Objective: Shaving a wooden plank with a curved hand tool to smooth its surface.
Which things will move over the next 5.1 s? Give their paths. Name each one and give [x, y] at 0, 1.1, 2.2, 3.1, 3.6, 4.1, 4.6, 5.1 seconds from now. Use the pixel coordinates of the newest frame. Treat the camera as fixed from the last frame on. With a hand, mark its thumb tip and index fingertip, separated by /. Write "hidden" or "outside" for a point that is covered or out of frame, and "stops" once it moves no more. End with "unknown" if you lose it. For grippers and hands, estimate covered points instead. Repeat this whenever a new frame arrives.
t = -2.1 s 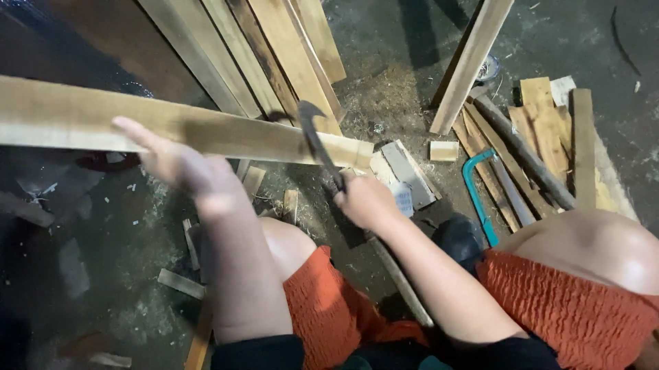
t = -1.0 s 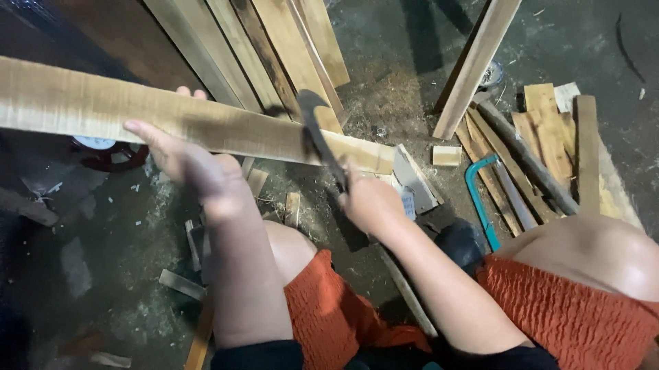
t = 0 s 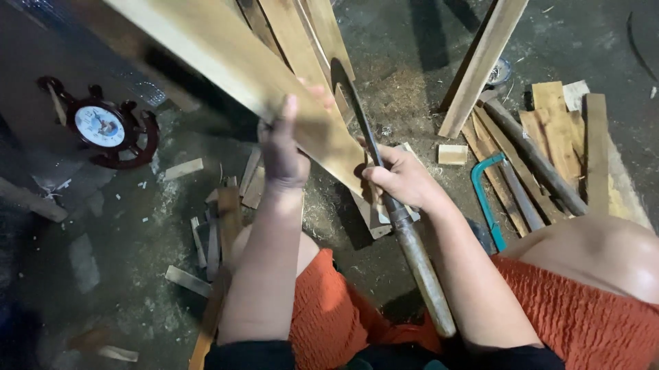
long pale wooden plank: [247, 74] [217, 85] [198, 90] [259, 74] [233, 87] [181, 90] [174, 104] [183, 121]
curved billhook with wooden handle: [391, 200] [380, 207] [387, 204] [380, 215] [395, 210] [368, 222] [375, 219] [379, 216]
left hand: [291, 93]/[289, 76] [256, 101]/[281, 80] [258, 107]/[289, 93] [292, 105]/[321, 79] [254, 100]/[292, 82] [220, 102]/[251, 75] [192, 105]/[233, 75] [148, 110]/[183, 75]
right hand: [368, 177]/[356, 156] [356, 186]/[347, 158] [367, 176]/[361, 161] [350, 178]/[346, 146] [362, 172]/[379, 148] [332, 191]/[353, 143] [336, 184]/[363, 142] [343, 183]/[380, 148]

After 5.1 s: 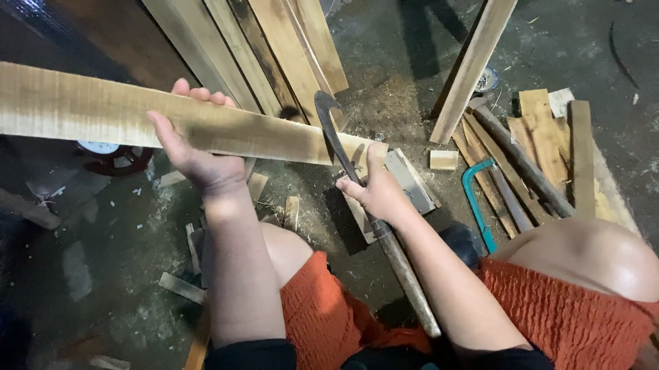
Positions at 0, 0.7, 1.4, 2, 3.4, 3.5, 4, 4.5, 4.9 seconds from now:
long pale wooden plank: [180, 123] [175, 128] [171, 137] [176, 104] [170, 91] [167, 90] [159, 89] [164, 94] [153, 105]
curved billhook with wooden handle: [373, 216] [374, 217] [389, 209] [382, 205] [362, 214] [362, 215] [355, 217] [360, 214] [365, 216]
left hand: [147, 112]/[181, 79] [126, 123]/[159, 85] [107, 138]/[139, 94] [223, 97]/[230, 79] [233, 98]/[235, 82] [230, 98]/[234, 83] [234, 97]/[245, 85] [236, 98]/[241, 87] [211, 105]/[223, 88]
right hand: [337, 184]/[373, 149] [341, 187]/[373, 150] [362, 162]/[381, 148] [360, 159]/[363, 169] [340, 181]/[351, 170] [339, 181]/[354, 168] [343, 200]/[346, 186] [351, 195]/[356, 187] [348, 195]/[335, 194]

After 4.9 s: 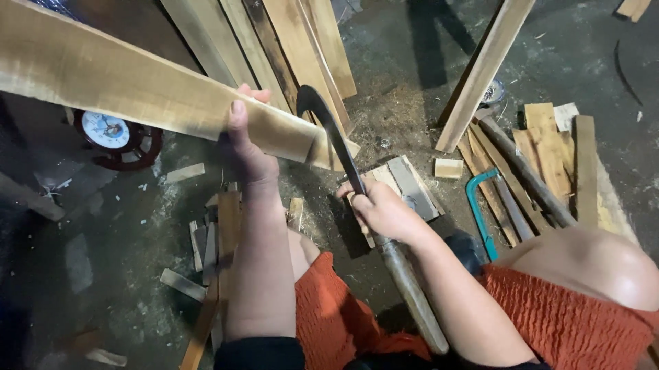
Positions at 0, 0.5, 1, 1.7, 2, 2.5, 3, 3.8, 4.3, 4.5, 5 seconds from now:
long pale wooden plank: [175, 100] [180, 88] [184, 94] [198, 82] [204, 75] [210, 85] [236, 83] [254, 81] [210, 87] [203, 82] [291, 133]
curved billhook with wooden handle: [373, 221] [367, 219] [372, 220] [370, 218] [372, 224] [380, 218] [370, 218] [368, 231] [365, 224] [367, 221] [424, 205]
left hand: [232, 103]/[243, 87] [255, 92]/[258, 72] [259, 98]/[263, 84] [287, 106]/[299, 101] [290, 108]/[278, 96] [278, 106]/[285, 98] [278, 97]/[286, 89] [286, 95]/[294, 91] [241, 80]/[250, 79] [245, 80]/[258, 82] [281, 109]/[272, 108]
right hand: [358, 199]/[344, 197] [357, 207]/[364, 200] [363, 207]/[365, 196] [361, 204]/[366, 197] [360, 208]/[364, 197] [354, 181]/[360, 151] [345, 191]/[344, 156] [333, 197]/[332, 165] [339, 180]/[358, 152] [351, 179]/[356, 162] [403, 184]/[385, 161]

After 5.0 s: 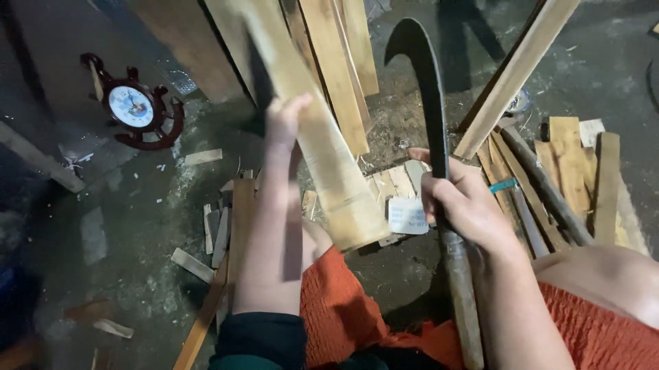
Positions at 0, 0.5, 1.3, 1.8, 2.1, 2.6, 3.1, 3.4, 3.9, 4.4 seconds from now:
long pale wooden plank: [314, 123] [325, 162] [306, 187] [357, 166] [364, 178] [365, 162] [352, 166] [352, 167] [355, 163] [355, 158]
curved billhook with wooden handle: [446, 206] [428, 211] [460, 198] [479, 201] [524, 195] [425, 214] [348, 233] [371, 215] [378, 222] [363, 231]
left hand: [307, 98]/[298, 96] [309, 121]/[311, 125] [326, 171]/[341, 182] [372, 152]/[379, 158] [380, 156]/[382, 166] [258, 117]/[307, 94] [259, 125]/[269, 145] [262, 127]/[263, 144] [267, 120]/[273, 145] [266, 119]/[273, 143]
right hand: [427, 183]/[410, 158] [406, 187]/[398, 180] [438, 174]/[437, 162] [464, 171]/[464, 135] [524, 155]/[527, 121] [405, 188]/[404, 163] [344, 240]/[343, 209] [369, 216]/[373, 208] [375, 224]/[376, 212] [362, 242]/[366, 222]

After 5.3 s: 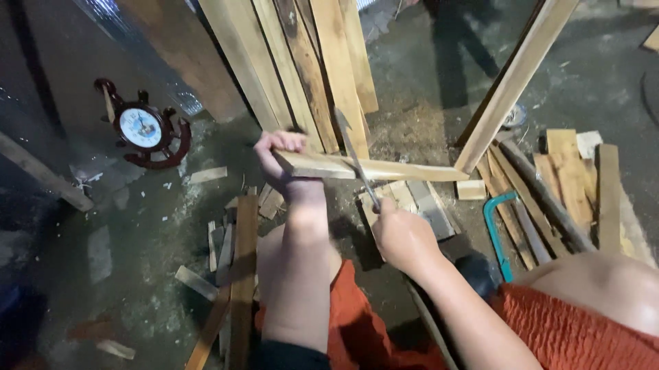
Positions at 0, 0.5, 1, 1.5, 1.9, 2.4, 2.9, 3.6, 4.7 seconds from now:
curved billhook with wooden handle: [389, 231] [379, 239] [371, 234] [388, 229] [378, 229] [384, 233] [386, 233] [379, 235] [402, 230]
left hand: [269, 133]/[275, 154] [262, 134]/[276, 154] [242, 137]/[277, 151] [237, 140]/[271, 155] [232, 140]/[266, 155] [232, 140]/[267, 153] [246, 131]/[268, 145] [239, 135]/[256, 128] [227, 149]/[268, 138]
right hand: [383, 224]/[386, 216] [375, 237]/[381, 226] [372, 240]/[375, 229] [387, 223]/[391, 215] [374, 230]/[380, 219] [384, 227]/[387, 220] [386, 229]/[388, 220] [376, 234]/[380, 227] [391, 218]/[397, 214]

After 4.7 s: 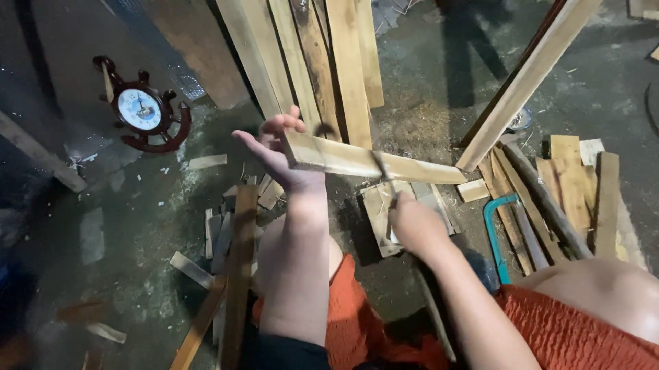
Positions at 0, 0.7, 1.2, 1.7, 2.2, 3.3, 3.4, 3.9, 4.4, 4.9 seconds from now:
curved billhook with wooden handle: [407, 226] [393, 230] [426, 218] [423, 219] [426, 220] [377, 227] [361, 235] [377, 229] [427, 217] [420, 229]
left hand: [237, 133]/[279, 124] [234, 127]/[270, 133] [236, 126]/[270, 135] [246, 122]/[268, 134] [242, 124]/[264, 136] [236, 130]/[271, 133] [236, 128]/[271, 132] [234, 124]/[269, 128] [233, 125]/[263, 129] [228, 131]/[270, 128]
right hand: [396, 214]/[402, 210] [390, 216]/[388, 207] [417, 209]/[423, 211] [409, 210]/[417, 204] [407, 202]/[413, 172] [371, 224]/[371, 192] [359, 239]/[355, 203] [372, 230]/[373, 201] [418, 209]/[426, 206] [415, 216]/[420, 215]

